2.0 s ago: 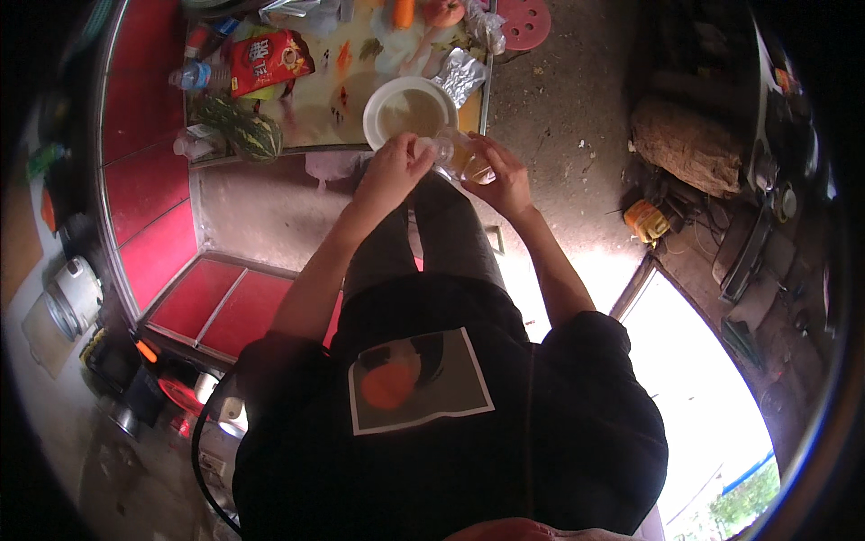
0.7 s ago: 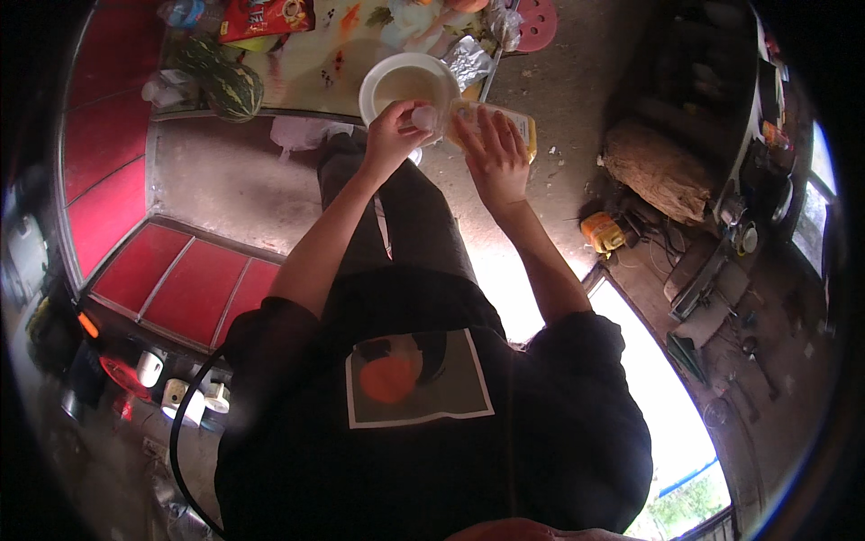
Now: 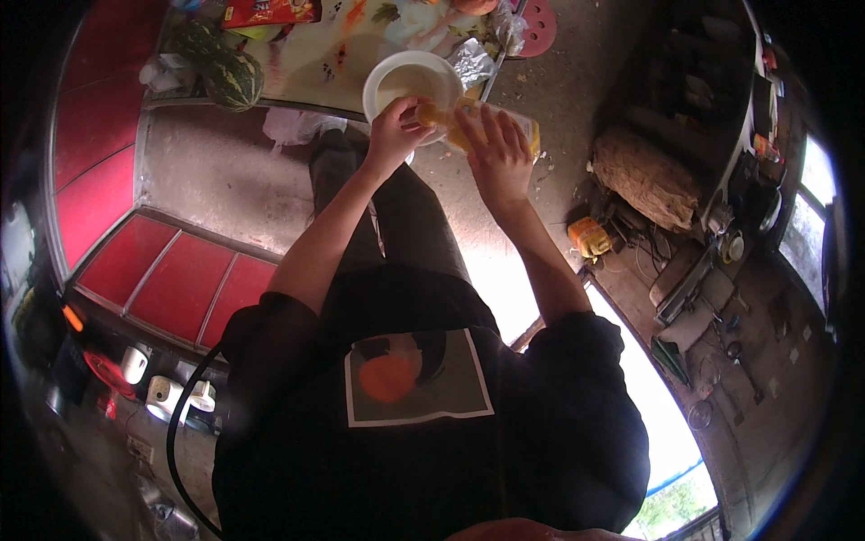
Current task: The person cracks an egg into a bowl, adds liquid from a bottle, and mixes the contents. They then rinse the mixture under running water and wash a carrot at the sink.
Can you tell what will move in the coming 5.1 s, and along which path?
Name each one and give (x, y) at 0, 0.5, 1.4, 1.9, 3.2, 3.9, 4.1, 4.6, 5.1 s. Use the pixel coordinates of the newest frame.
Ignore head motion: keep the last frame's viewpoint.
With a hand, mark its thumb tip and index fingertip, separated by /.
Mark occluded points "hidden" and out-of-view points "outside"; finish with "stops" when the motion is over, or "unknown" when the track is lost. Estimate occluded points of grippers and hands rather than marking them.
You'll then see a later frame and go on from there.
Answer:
right hand: (481, 145)/(461, 109) (477, 144)/(461, 111) (481, 144)/(466, 111) (484, 142)/(468, 108) (482, 143)/(475, 108) (483, 136)/(465, 105) (483, 136)/(464, 105) (483, 136)/(463, 105) (483, 140)/(490, 101)

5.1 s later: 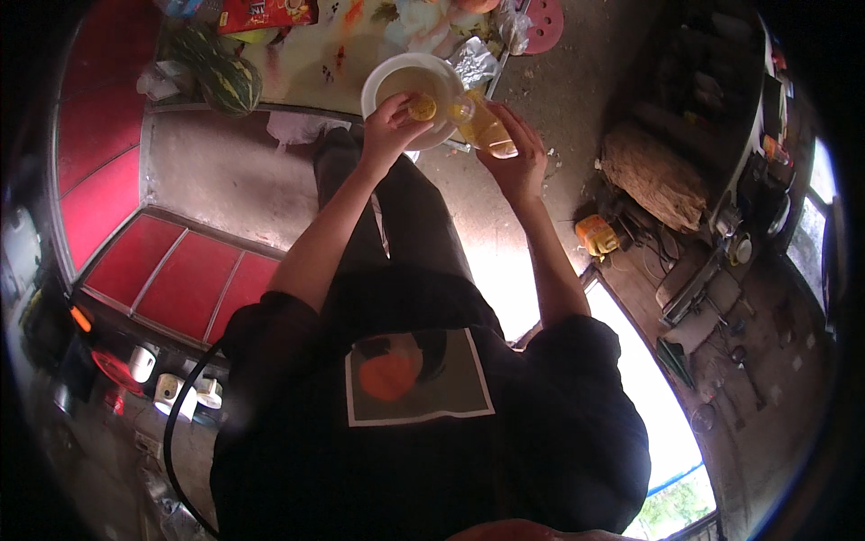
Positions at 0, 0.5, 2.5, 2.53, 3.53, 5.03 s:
clear bottle of yellow grains: (484, 126) (493, 139) (488, 145) (490, 145) (454, 134) (405, 53)
small clear bottle cap: (422, 108) (416, 112) (412, 116) (412, 112) (416, 111) (330, 56)
left hand: (431, 122)/(420, 95) (424, 122)/(412, 98) (410, 126)/(423, 94) (412, 123)/(422, 89) (425, 129)/(417, 98) (329, 35)/(335, 52)
right hand: (484, 145)/(491, 105) (490, 155)/(500, 118) (488, 162)/(505, 126) (488, 161)/(505, 125) (457, 154)/(464, 108) (384, 94)/(359, 49)

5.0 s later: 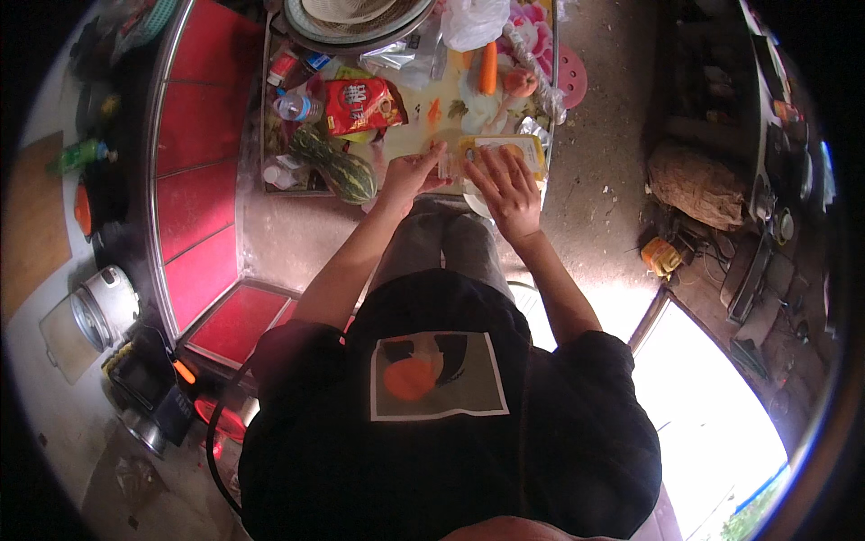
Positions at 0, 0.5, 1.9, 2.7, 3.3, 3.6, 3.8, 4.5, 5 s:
clear bottle of yellow grains: (497, 158) (505, 162) (510, 173) (486, 184) (460, 177) (442, 163) (419, 156) (432, 160) (532, 210)
small clear bottle cap: (443, 161) (454, 161) (457, 172) (459, 173) (441, 166) (419, 156) (406, 151) (431, 152) (524, 210)
white bowl: (492, 187) (492, 187) (492, 187) (492, 187) (492, 187) (492, 187) (492, 187) (489, 180) (628, 256)
left hand: (441, 146)/(444, 156) (459, 163)/(451, 147) (454, 159)/(453, 155) (451, 172)/(451, 154) (426, 183)/(432, 159) (406, 170)/(406, 149) (396, 166)/(395, 148) (416, 170)/(421, 136) (606, 250)/(602, 232)
right hand: (488, 187)/(470, 160) (492, 186)/(481, 154) (494, 193)/(482, 161) (482, 200)/(482, 163) (444, 194)/(448, 161) (434, 181)/(439, 147) (490, 180)/(510, 161) (504, 197)/(507, 192) (628, 274)/(625, 266)

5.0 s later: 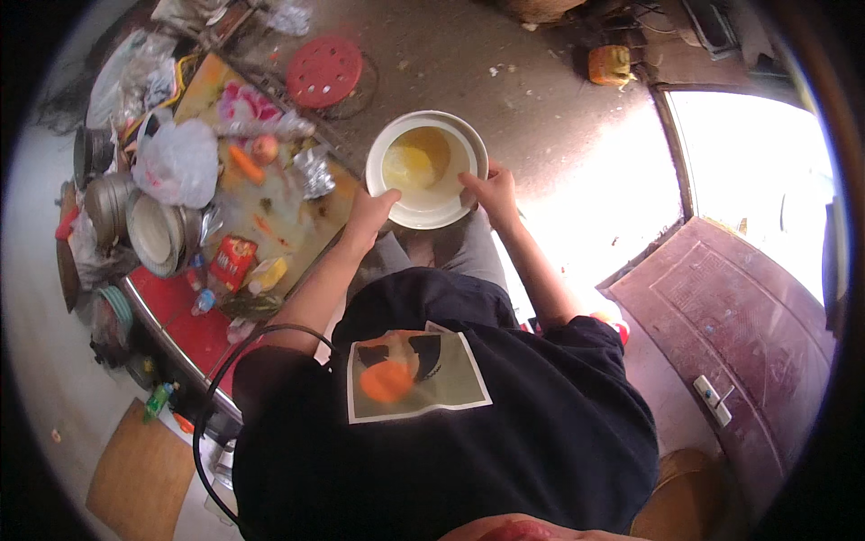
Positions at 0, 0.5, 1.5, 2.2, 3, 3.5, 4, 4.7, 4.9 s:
white bowl: (427, 169) (596, 52) outside outside outside stops
left hand: (401, 191)/(394, 175) (571, 67)/(560, 56) outside outside outside outside outside outside outside
right hand: (464, 175)/(461, 167) (658, 97)/(642, 87) (724, 14)/(718, 10) (729, 8)/(725, 7) outside stops

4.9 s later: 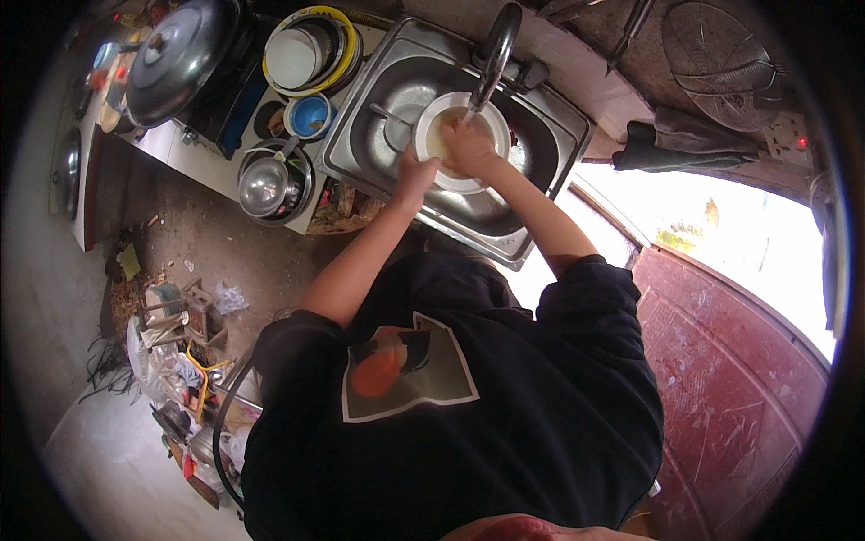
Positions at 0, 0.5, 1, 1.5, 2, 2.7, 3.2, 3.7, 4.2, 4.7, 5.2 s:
white bowl: (462, 142) (460, 144) (461, 148) (463, 144) (466, 145) (465, 146) (466, 145) (456, 142) (429, 142) (396, 143) (389, 139)
left hand: (436, 160)/(431, 137) (435, 163)/(430, 141) (434, 166)/(431, 143) (438, 164)/(432, 141) (439, 165)/(434, 141) (440, 164)/(435, 142) (439, 163)/(433, 139) (430, 161)/(424, 140) (407, 162)/(399, 143) (370, 163)/(366, 145) (365, 159)/(356, 136)
right hand: (448, 155)/(448, 138) (442, 156)/(441, 139) (433, 168)/(429, 158) (448, 159)/(444, 147) (453, 155)/(445, 137) (454, 150)/(445, 137) (448, 146)/(429, 124) (445, 163)/(432, 146) (443, 169)/(414, 150) (468, 157)/(455, 139) (464, 154)/(460, 138)

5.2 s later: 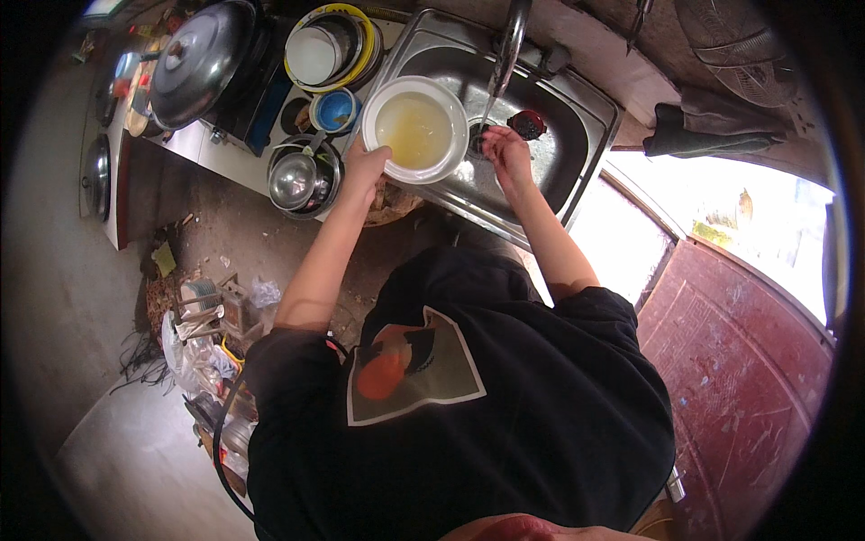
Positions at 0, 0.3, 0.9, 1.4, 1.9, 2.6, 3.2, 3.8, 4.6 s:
white bowl: (415, 130) (415, 130) (418, 130) (416, 129) (418, 126) (415, 125) (410, 124) (406, 123) (400, 120)
left hand: (391, 150)/(382, 128) (389, 149)/(383, 124) (389, 147)/(386, 124) (387, 134)/(383, 114) (391, 130)/(389, 106) (396, 123)/(390, 84) (396, 120)/(384, 76) (399, 118)/(385, 71) (407, 118)/(389, 65)
right hand: (492, 143)/(487, 126) (472, 144)/(464, 159) (469, 142)/(451, 163) (458, 150)/(442, 158) (456, 152)/(445, 163) (449, 155)/(431, 161) (442, 155)/(430, 166) (435, 155)/(427, 168) (434, 151)/(424, 174)

